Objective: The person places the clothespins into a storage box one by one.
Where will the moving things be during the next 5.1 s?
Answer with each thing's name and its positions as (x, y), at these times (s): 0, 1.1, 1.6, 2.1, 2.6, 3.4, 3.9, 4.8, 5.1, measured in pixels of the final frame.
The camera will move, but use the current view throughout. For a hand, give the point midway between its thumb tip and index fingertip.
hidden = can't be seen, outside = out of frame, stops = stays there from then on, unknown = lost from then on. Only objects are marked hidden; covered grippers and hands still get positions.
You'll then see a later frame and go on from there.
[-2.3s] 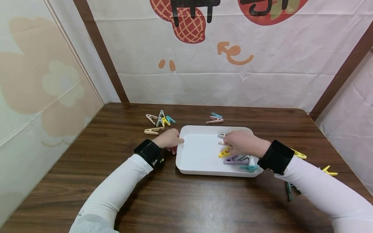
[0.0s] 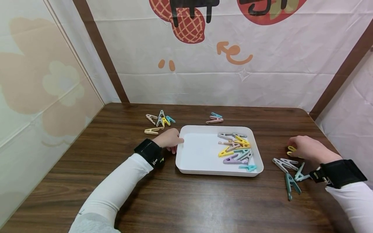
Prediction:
yellow clothespin: (292, 151) (248, 139) (230, 160) (231, 164) (233, 165) (237, 167) stops
right hand: (281, 151) (237, 143) (222, 163) (221, 168) (223, 167) (239, 153) (277, 155) (281, 165) (282, 164)

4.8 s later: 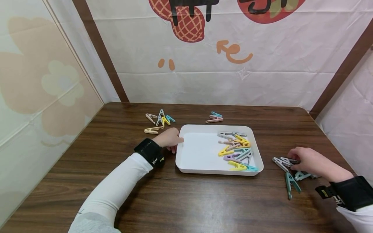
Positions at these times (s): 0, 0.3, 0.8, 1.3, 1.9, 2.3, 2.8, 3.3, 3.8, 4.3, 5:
gray clothespin: (288, 162) (288, 160) (282, 148) (244, 133) (211, 132) (209, 135) (210, 136) stops
right hand: (281, 164) (282, 164) (275, 151) (239, 136) (206, 136) (204, 136) (205, 135) (218, 129) (254, 141) (278, 166) (277, 164)

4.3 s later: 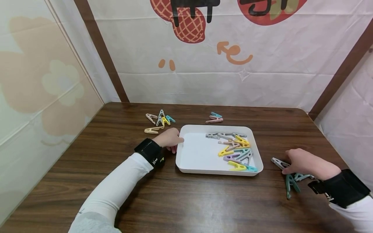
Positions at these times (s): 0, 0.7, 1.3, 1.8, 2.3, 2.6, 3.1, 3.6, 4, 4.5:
gray clothespin: (280, 163) (278, 159) (270, 129) (230, 131) (217, 140) stops
right hand: (276, 167) (276, 164) (267, 135) (227, 135) (214, 142) (214, 142) (213, 142) (215, 142) (230, 136) (276, 148)

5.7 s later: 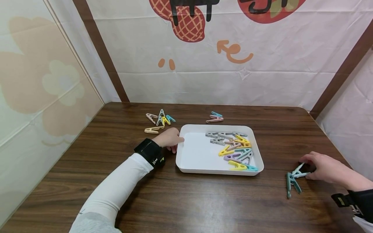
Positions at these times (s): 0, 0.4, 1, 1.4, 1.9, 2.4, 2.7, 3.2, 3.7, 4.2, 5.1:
large light teal clothespin: (300, 172) (293, 166) (287, 154) (286, 153) (285, 153) (286, 153) (285, 152) (284, 147) (261, 134) (220, 148) (214, 156)
right hand: (296, 169) (292, 168) (292, 162) (291, 161) (284, 158) (283, 161) (279, 160) (279, 154) (256, 139) (217, 151) (210, 155)

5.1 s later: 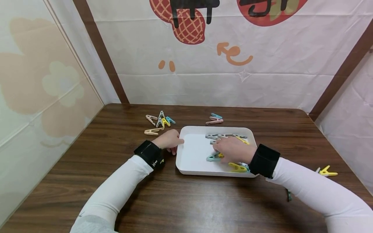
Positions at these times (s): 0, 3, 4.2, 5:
yellow clothespin: hidden (320, 158) (219, 164) (219, 167)
right hand: (210, 157) (320, 161) (217, 165) (218, 167)

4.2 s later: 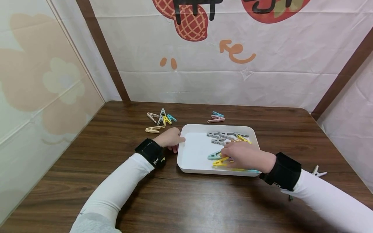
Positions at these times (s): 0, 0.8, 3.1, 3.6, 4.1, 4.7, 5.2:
light gray clothespin: (318, 173) (318, 173) (316, 173) (311, 171) (308, 167) (283, 149) (245, 148)
right hand: (219, 164) (219, 166) (313, 170) (308, 170) (306, 170) (278, 155) (241, 153)

